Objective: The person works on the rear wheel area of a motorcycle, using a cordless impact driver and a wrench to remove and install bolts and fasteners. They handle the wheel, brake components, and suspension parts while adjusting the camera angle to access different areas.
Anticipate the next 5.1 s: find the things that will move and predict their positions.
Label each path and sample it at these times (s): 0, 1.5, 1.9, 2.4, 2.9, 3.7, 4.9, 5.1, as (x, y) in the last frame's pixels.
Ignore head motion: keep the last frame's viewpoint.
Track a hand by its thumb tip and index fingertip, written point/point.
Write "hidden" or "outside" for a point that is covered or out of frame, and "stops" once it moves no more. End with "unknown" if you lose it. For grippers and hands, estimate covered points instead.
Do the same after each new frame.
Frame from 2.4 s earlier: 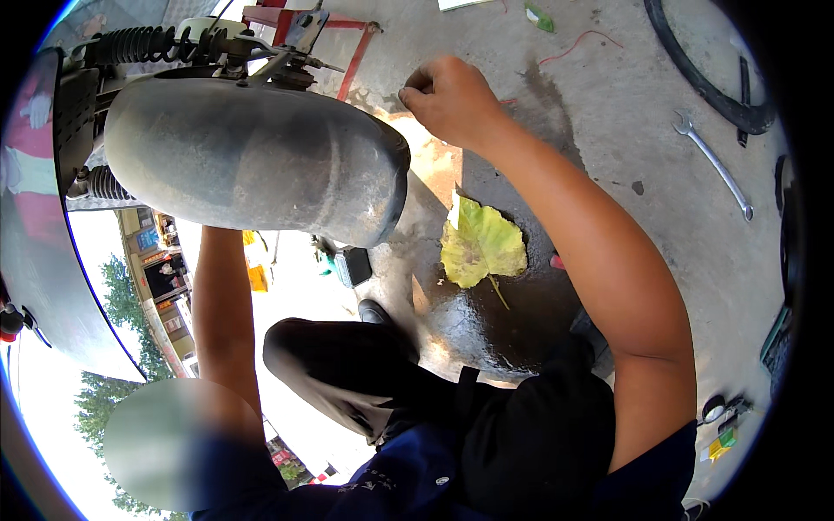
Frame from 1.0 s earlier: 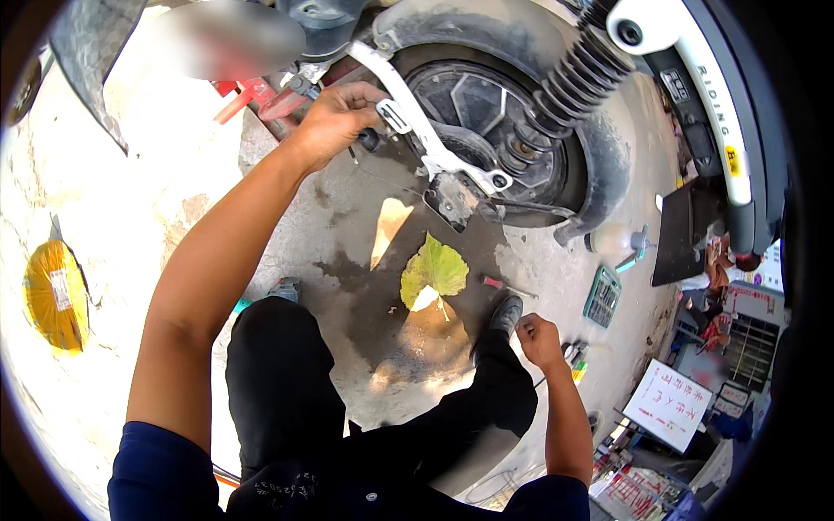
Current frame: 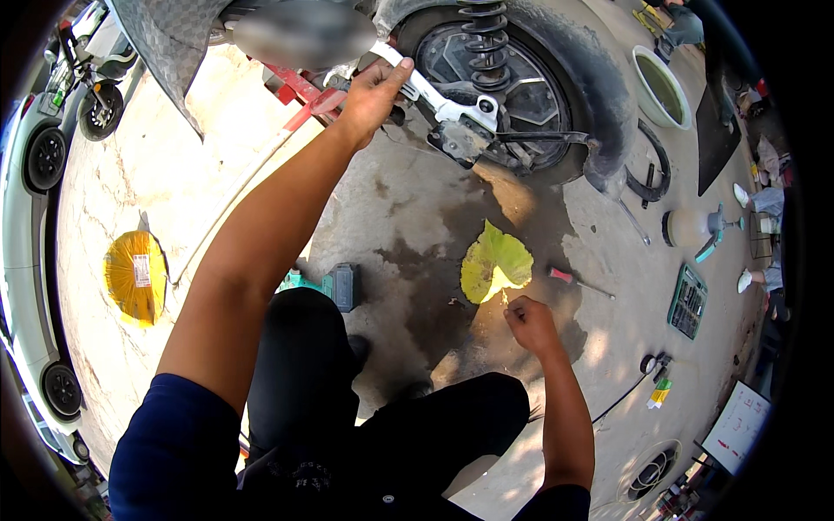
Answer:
thin steel brake cable: hidden (400, 141) (378, 142) (342, 95) (365, 91) (376, 83) (412, 105) (421, 112)
left hand: (408, 64)/(407, 80) (372, 129)/(393, 92) (366, 152)/(382, 127) (318, 106)/(334, 95) (343, 99)/(354, 94) (357, 84)/(362, 87) (376, 99)/(386, 91) (388, 100)/(395, 93)
right hand: (507, 312)/(512, 311) (435, 157)/(423, 149) (412, 144)/(401, 138) (386, 101)/(375, 106) (409, 100)/(395, 106) (409, 102)/(395, 104) (451, 146)/(444, 142) (453, 162)/(445, 158)

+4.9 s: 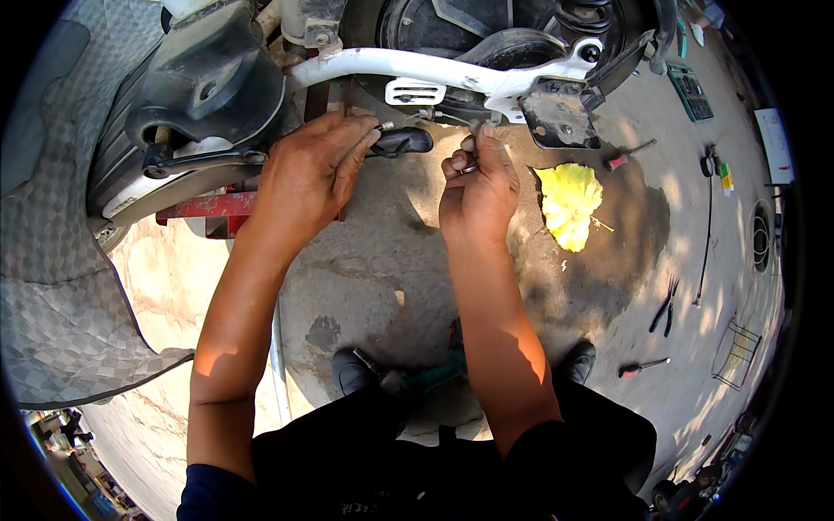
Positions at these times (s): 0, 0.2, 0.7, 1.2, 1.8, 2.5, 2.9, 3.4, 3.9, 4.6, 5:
thin steel brake cable: (427, 115) (438, 114) (443, 119) (457, 114) (457, 122) (484, 132) (459, 143) (385, 135) hidden hidden hidden
left hand: (369, 142)/(373, 122) (378, 133)/(378, 117) (365, 123)/(365, 114) (373, 122)/(370, 112) (388, 126)/(388, 113) (448, 208)/(451, 190) (449, 127)/(457, 127) (395, 131)/(393, 138) (367, 139)/(360, 161) (312, 145)/(298, 160) (319, 150)/(308, 171)
right hand: (491, 129)/(478, 131) (504, 144)/(489, 147) (507, 153)/(495, 152) (539, 147)/(522, 154) (524, 151)/(513, 155) (506, 147)/(502, 152) (496, 189)/(490, 183) (450, 209)/(444, 206) (609, 215)/(604, 210) (708, 253)/(708, 259) (708, 252)/(705, 258)

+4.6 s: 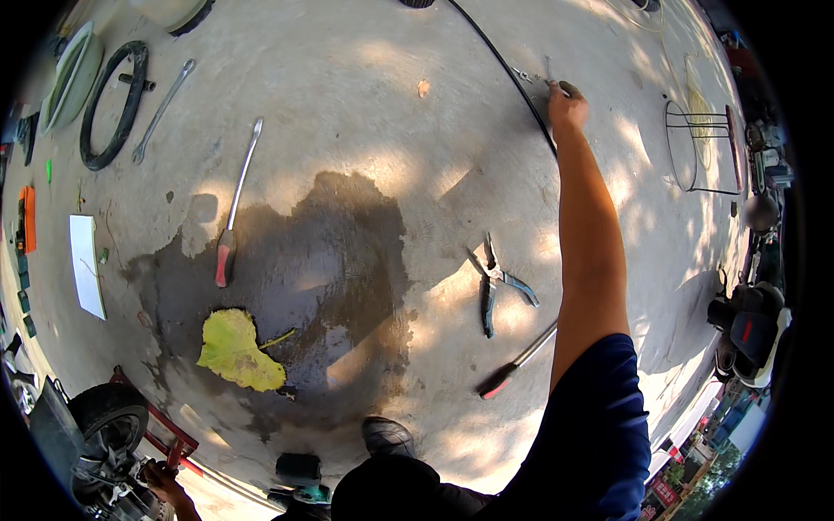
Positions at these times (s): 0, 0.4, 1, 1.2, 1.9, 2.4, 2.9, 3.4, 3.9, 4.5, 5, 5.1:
thin steel brake cable: hidden hidden hidden hidden hidden hidden (149, 467) (157, 447) (152, 450) (155, 444) (167, 449) (167, 448)
small metal coil spring: (547, 68) (547, 68) (547, 68) (547, 68) (547, 68) (552, 93) (556, 231) (404, 418) (401, 424) (190, 468) (180, 468) (179, 467)
left hand: (149, 463)/(155, 460) (151, 466)/(160, 468) (151, 470)/(164, 475) (151, 473)/(162, 476) (150, 472)/(162, 475) (152, 473)/(164, 476) (150, 467)/(163, 468) (145, 448)/(151, 443) (146, 448)/(147, 439) (152, 452)/(155, 444) stops
right hand: (552, 83)/(561, 85) (551, 81)/(556, 87) (547, 90)/(550, 85) (545, 88)/(547, 84) (556, 80)/(559, 78) (569, 103)/(573, 103) (571, 208)/(568, 206) (444, 374)/(443, 366) (453, 371)/(448, 361) (216, 432)/(209, 431) (196, 446)/(193, 442) (194, 447)/(190, 442)

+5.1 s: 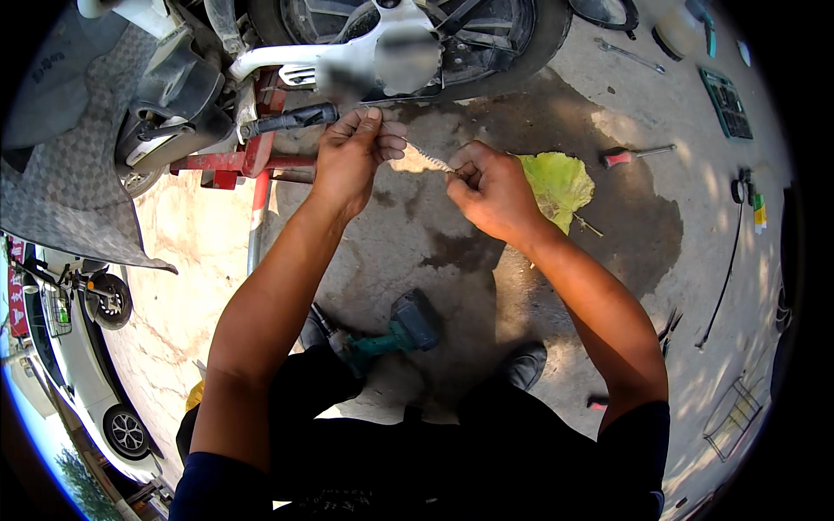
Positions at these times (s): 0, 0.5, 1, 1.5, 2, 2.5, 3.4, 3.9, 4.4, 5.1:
thin steel brake cable: (399, 137) (397, 136) (380, 113) (377, 111) (384, 112) (384, 112) (376, 118) (343, 110) (348, 100) (371, 130)
small metal coil spring: (437, 163) (441, 157) (403, 128) (405, 122) (377, 106) (348, 90) (335, 93) hidden hidden hidden
small silver barrel pin: hidden hidden hidden hidden hidden hidden hidden (610, 367) (610, 367) (585, 251)
left hand: (375, 112)/(388, 115) (377, 110)/(390, 115) (378, 111)/(392, 112) (374, 113)/(383, 111) (380, 112)/(387, 111) (364, 93)/(371, 99) (353, 99)/(369, 111) (341, 102)/(344, 103) (348, 99)/(351, 108) (366, 119)/(374, 127)
right hand: (453, 178)/(458, 171) (459, 176)/(466, 167) (424, 148)/(428, 142) (421, 135)/(416, 135) (395, 116)/(391, 109) (414, 116)/(413, 118) (409, 120)/(411, 120) (398, 180)/(397, 169) (610, 369)/(616, 365) (583, 254)/(583, 257)

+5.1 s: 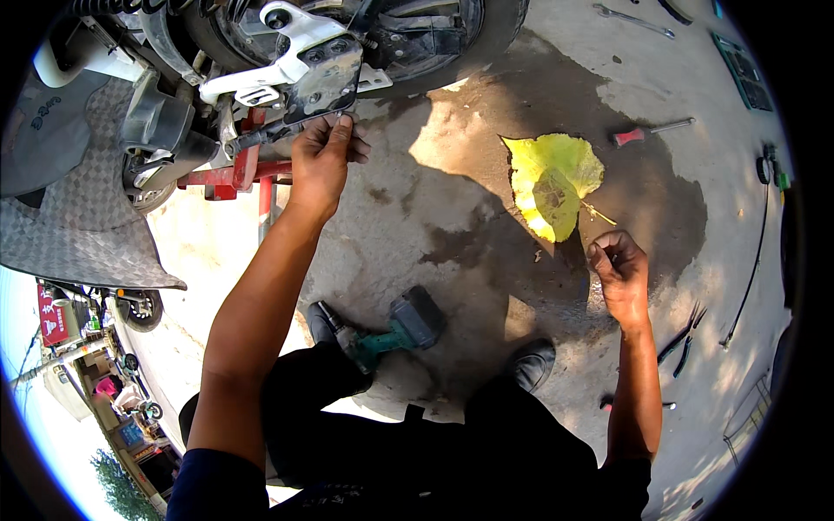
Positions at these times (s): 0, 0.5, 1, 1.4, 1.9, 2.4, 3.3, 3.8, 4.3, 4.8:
thin steel brake cable: (354, 126) (359, 127) (373, 137) (387, 136) (388, 135) (380, 129) (332, 88) (336, 88) (340, 89) (344, 89)
small silver barrel pin: (596, 247) (518, 199) (412, 147) (404, 142) (405, 138) (393, 127) hidden hidden hidden hidden
left hand: (348, 116)/(358, 123) (353, 119)/(363, 127) (350, 117)/(365, 118) (352, 116)/(366, 115) (357, 116)/(371, 119) (352, 116)/(365, 116) (318, 83)/(342, 81) (315, 83)/(338, 84) (316, 89)/(340, 72) (324, 87)/(348, 73)
right hand: (595, 249)/(596, 252) (378, 91)/(370, 92) (418, 156)/(417, 143) (413, 150)/(412, 136) (419, 149)/(416, 131) (406, 138)/(398, 119) (373, 86)/(358, 81) (373, 88)/(364, 86) (372, 88)/(369, 77) (384, 87)/(375, 72)

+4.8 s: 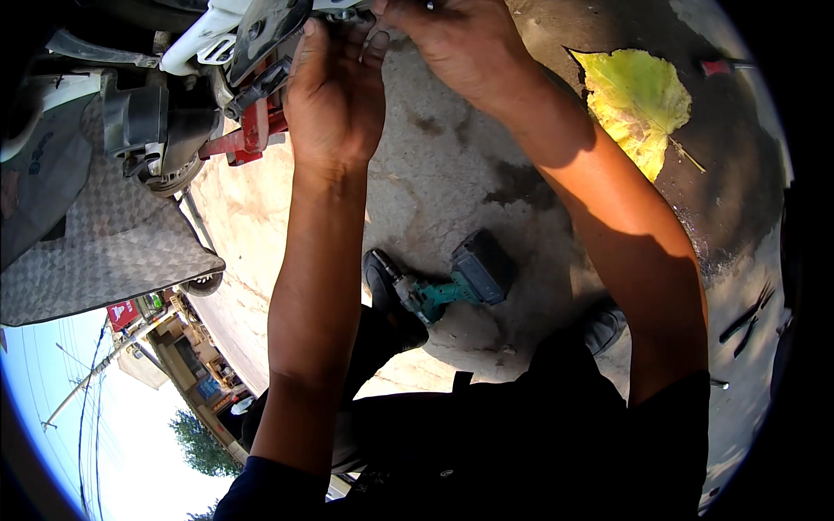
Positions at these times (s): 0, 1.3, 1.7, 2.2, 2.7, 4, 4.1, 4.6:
thin steel brake cable: (332, 20) hidden (338, 13) (364, 1) stops
small metal coil spring: hidden hidden (324, 18) (359, 2) (362, 3) (358, 2) stops
small metal adjuster nut: hidden (682, 325) (669, 237) (395, 1) outside outside outside hidden
left hand: (302, 25)/outside (280, 31)/(318, 21) (342, 3)/(387, 6) outside outside/(423, 16) outside/(422, 1) outside outside
right hand: (383, 4)/outside (684, 324)/(688, 325) (660, 233)/(662, 222) (397, 13)/(413, 6) (411, 13)/(410, 1) (373, 5)/(406, 18) (372, 5)/(405, 18) (340, 1)/(394, 1)

